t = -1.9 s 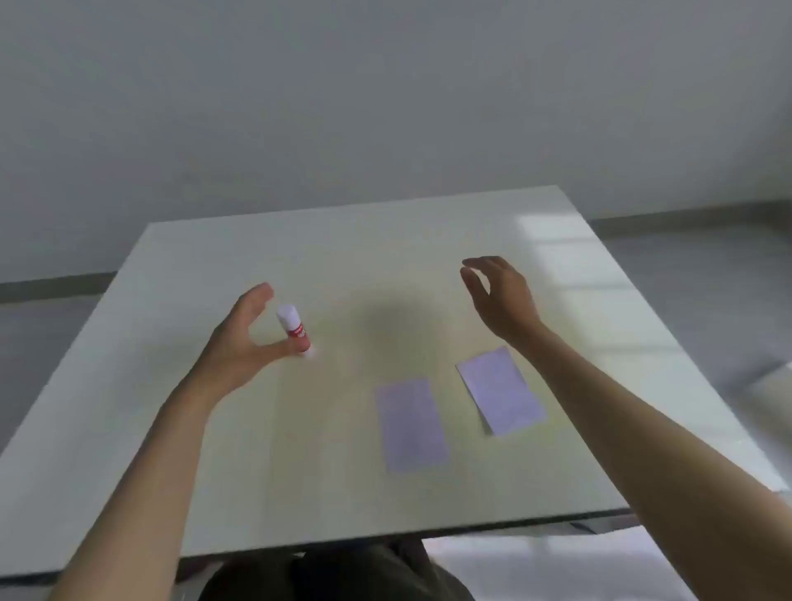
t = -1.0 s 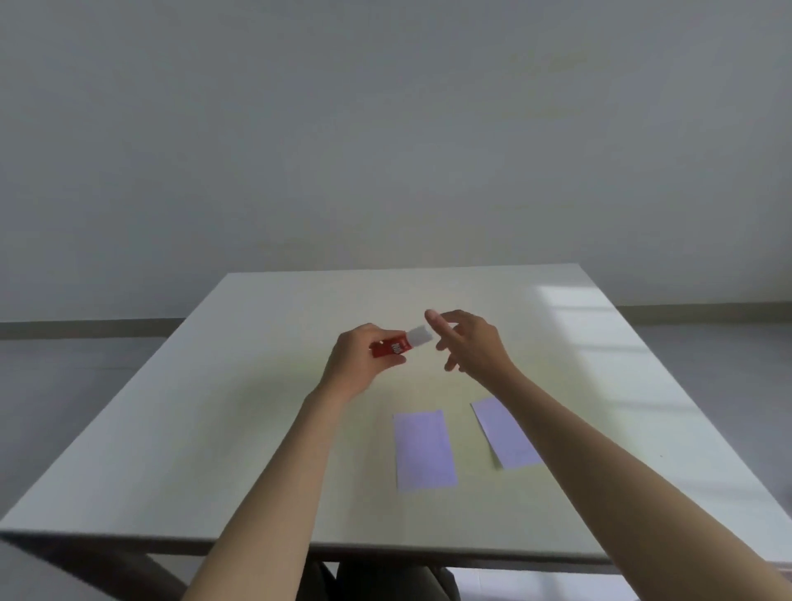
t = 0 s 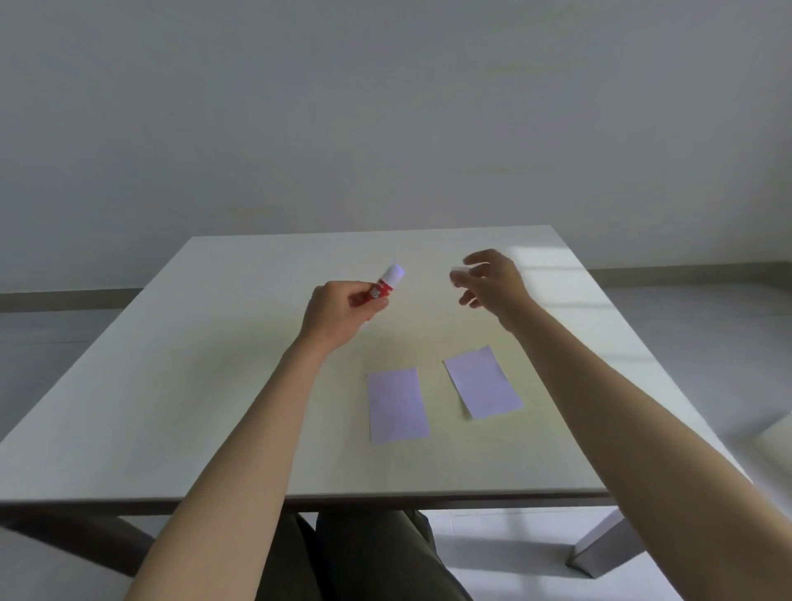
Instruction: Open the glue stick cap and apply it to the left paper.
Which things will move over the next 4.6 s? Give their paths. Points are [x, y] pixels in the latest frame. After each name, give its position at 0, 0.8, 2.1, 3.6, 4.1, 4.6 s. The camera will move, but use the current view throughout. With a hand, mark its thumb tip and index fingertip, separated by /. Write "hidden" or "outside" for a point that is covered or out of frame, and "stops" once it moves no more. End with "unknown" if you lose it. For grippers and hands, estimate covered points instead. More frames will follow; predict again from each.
red and white glue stick: [382, 286] [357, 286] [387, 310] [384, 346] [415, 343] [397, 353]
white glue stick cap: [459, 275] hidden [513, 323] stops
left hand: [384, 301]/[379, 310] [363, 287]/[368, 290] [381, 276]/[399, 290] [379, 419]/[376, 361] [379, 425]/[374, 363] [382, 429]/[376, 362]
right hand: [453, 274]/[461, 265] [481, 288]/[493, 254] [396, 327]/[384, 346] [377, 350]/[387, 346] [409, 346]/[417, 341] [388, 358]/[396, 359]

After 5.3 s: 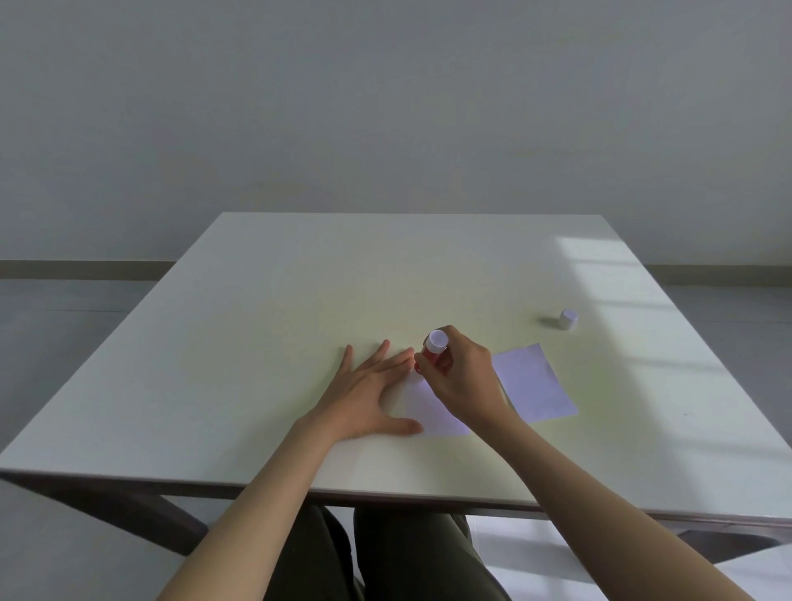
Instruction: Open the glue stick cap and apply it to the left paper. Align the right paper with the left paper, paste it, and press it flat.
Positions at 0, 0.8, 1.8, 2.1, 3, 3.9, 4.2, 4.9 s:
red and white glue stick: [434, 349] [467, 378] [466, 355] [464, 342] [458, 352] [498, 387] [503, 379] [393, 330]
left hand: [421, 424]/[415, 354] [422, 427]/[413, 352] [421, 425]/[413, 353] [421, 426]/[413, 352] [427, 427]/[430, 361] [427, 428]/[427, 354] [430, 428]/[435, 348] [395, 320]/[396, 332]
right hand: [423, 352]/[431, 355] [458, 375]/[469, 380] [459, 352]/[469, 359] [460, 342]/[468, 345] [448, 356]/[458, 356] [491, 374]/[501, 372] [510, 373]/[504, 377] [504, 353]/[527, 328]

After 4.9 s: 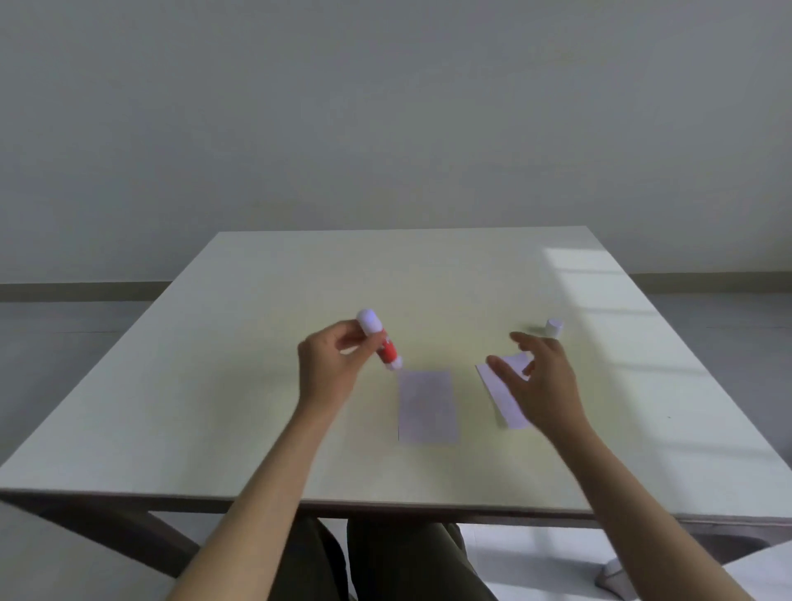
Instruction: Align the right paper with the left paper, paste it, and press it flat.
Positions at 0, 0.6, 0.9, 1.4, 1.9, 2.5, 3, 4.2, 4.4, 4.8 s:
red and white glue stick: [380, 340] [340, 323] stops
lavender paper sheet: [505, 390] [513, 390] [514, 381] [431, 372] [424, 393] [426, 402] [424, 403] stops
left hand: [382, 330]/[383, 342] [344, 318]/[344, 332] [344, 319]/[345, 329] [381, 344]/[382, 353] [399, 377]/[401, 387] [399, 390]/[396, 398] [398, 395]/[393, 401] [413, 434]/[413, 374] stops
right hand: [490, 360]/[512, 336] [539, 371]/[541, 377] [541, 362]/[540, 370] [463, 353]/[469, 363] [453, 382]/[458, 392] [456, 389]/[461, 403] [455, 391]/[457, 403] [457, 398]/[452, 393] [466, 474]/[458, 479] [477, 433]/[458, 419]

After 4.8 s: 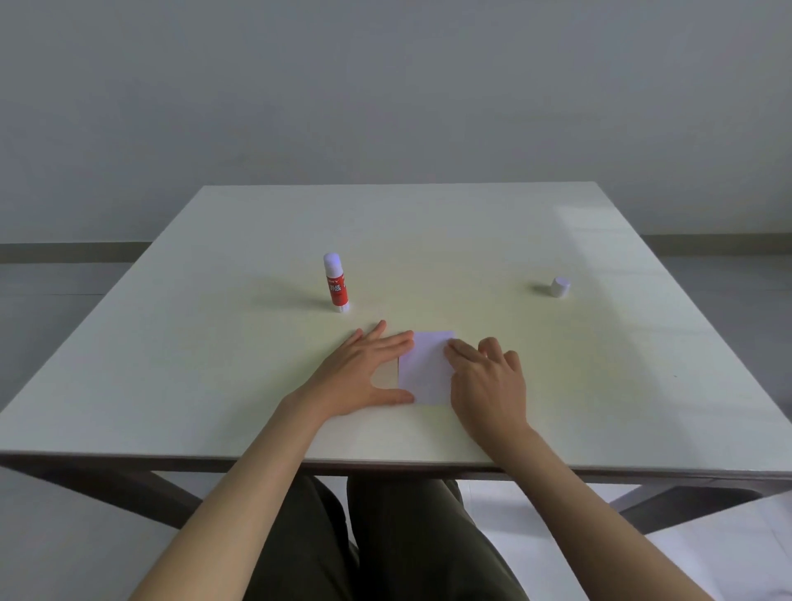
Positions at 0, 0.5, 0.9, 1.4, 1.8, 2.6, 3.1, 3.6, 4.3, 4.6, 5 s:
left hand: [413, 393]/[414, 334] [414, 393]/[413, 334] [413, 392]/[412, 334] [415, 394]/[409, 328] [415, 395]/[410, 328] [415, 397]/[410, 329] [416, 397]/[409, 328] [415, 397]/[409, 328] [415, 396]/[410, 327] [413, 395]/[408, 328] [415, 365]/[408, 328]
right hand: [480, 392]/[460, 379] [497, 414]/[469, 409] [487, 398]/[466, 400] [474, 411]/[455, 420] [457, 380]/[442, 390] [430, 377]/[406, 365] [472, 436]/[431, 414] [480, 363]/[451, 343] [492, 412]/[451, 398] [490, 371]/[457, 356] [484, 384]/[456, 372]

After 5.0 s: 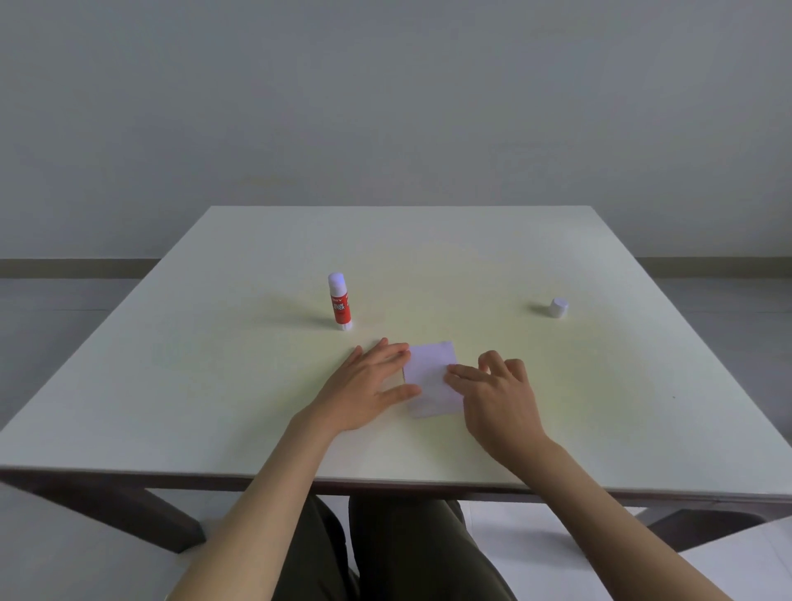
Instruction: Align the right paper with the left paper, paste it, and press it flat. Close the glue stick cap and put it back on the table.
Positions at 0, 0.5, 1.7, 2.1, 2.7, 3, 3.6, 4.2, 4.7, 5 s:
red and white glue stick: [340, 301] [340, 301] [342, 302] [373, 296] [388, 315] [406, 314] [401, 327] [407, 326] [398, 323] [409, 329]
white glue stick cap: [558, 307] [558, 307] hidden [465, 299] [428, 307] [435, 308] [434, 317] [436, 323] [432, 310] [438, 321]
left hand: [416, 384]/[409, 347] [417, 395]/[410, 346] [352, 307]/[350, 310] [379, 305]/[376, 286] [400, 324]/[403, 294] [414, 321]/[417, 295] [415, 336]/[417, 312] [411, 335]/[415, 314] [413, 332]/[412, 308] [418, 337]/[420, 314]
right hand: [484, 404]/[456, 392] [480, 387]/[455, 368] [553, 319]/[543, 305] [460, 301]/[467, 293] [429, 313]/[426, 294] [423, 302]/[450, 306] [418, 327]/[434, 315] [427, 296]/[445, 348] [417, 312]/[432, 305] [432, 296]/[455, 344]

